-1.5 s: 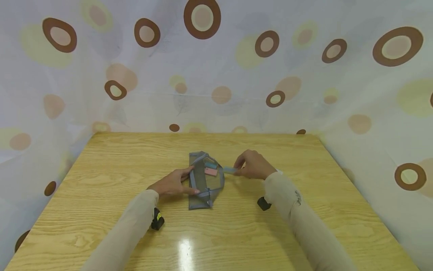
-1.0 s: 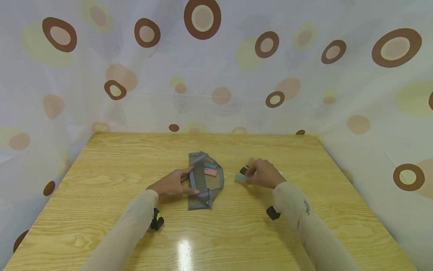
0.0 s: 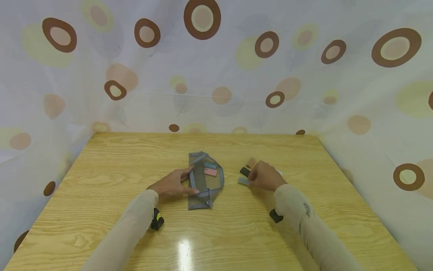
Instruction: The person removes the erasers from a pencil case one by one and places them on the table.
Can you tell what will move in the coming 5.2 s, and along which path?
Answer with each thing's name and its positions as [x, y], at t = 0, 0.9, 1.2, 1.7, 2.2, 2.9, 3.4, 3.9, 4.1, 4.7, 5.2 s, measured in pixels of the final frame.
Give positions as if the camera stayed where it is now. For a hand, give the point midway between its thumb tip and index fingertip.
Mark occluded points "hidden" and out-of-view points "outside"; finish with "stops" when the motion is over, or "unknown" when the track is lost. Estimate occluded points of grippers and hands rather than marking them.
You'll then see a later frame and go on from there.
pink eraser: [210, 172] [210, 172] [210, 172] [210, 172] [210, 172] [211, 173] [212, 174] [224, 168] [234, 167] [252, 174] [258, 181]
right hand: [252, 182] [242, 170] [231, 169] [221, 171] [220, 174] [219, 174] [220, 174] [232, 169] [240, 167] [259, 175] [264, 183]

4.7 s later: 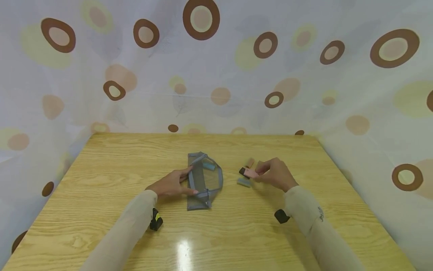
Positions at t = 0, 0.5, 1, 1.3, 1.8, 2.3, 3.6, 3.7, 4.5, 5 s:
pink eraser: [251, 174] [257, 181] [260, 184] stops
right hand: [258, 175] [263, 183] [267, 186] [267, 187] [267, 187] [267, 183] [218, 167] stops

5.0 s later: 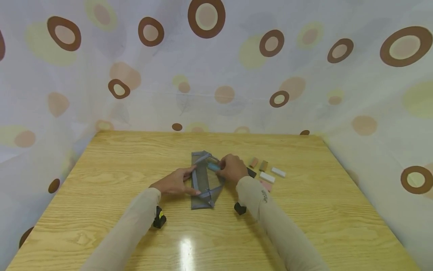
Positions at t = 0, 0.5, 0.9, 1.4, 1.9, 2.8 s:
light blue eraser: [214, 167] [215, 169] [226, 160] [264, 161] [282, 180] [282, 184]
right hand: [222, 169] [223, 168] [235, 161] [270, 163] [288, 180] [288, 185]

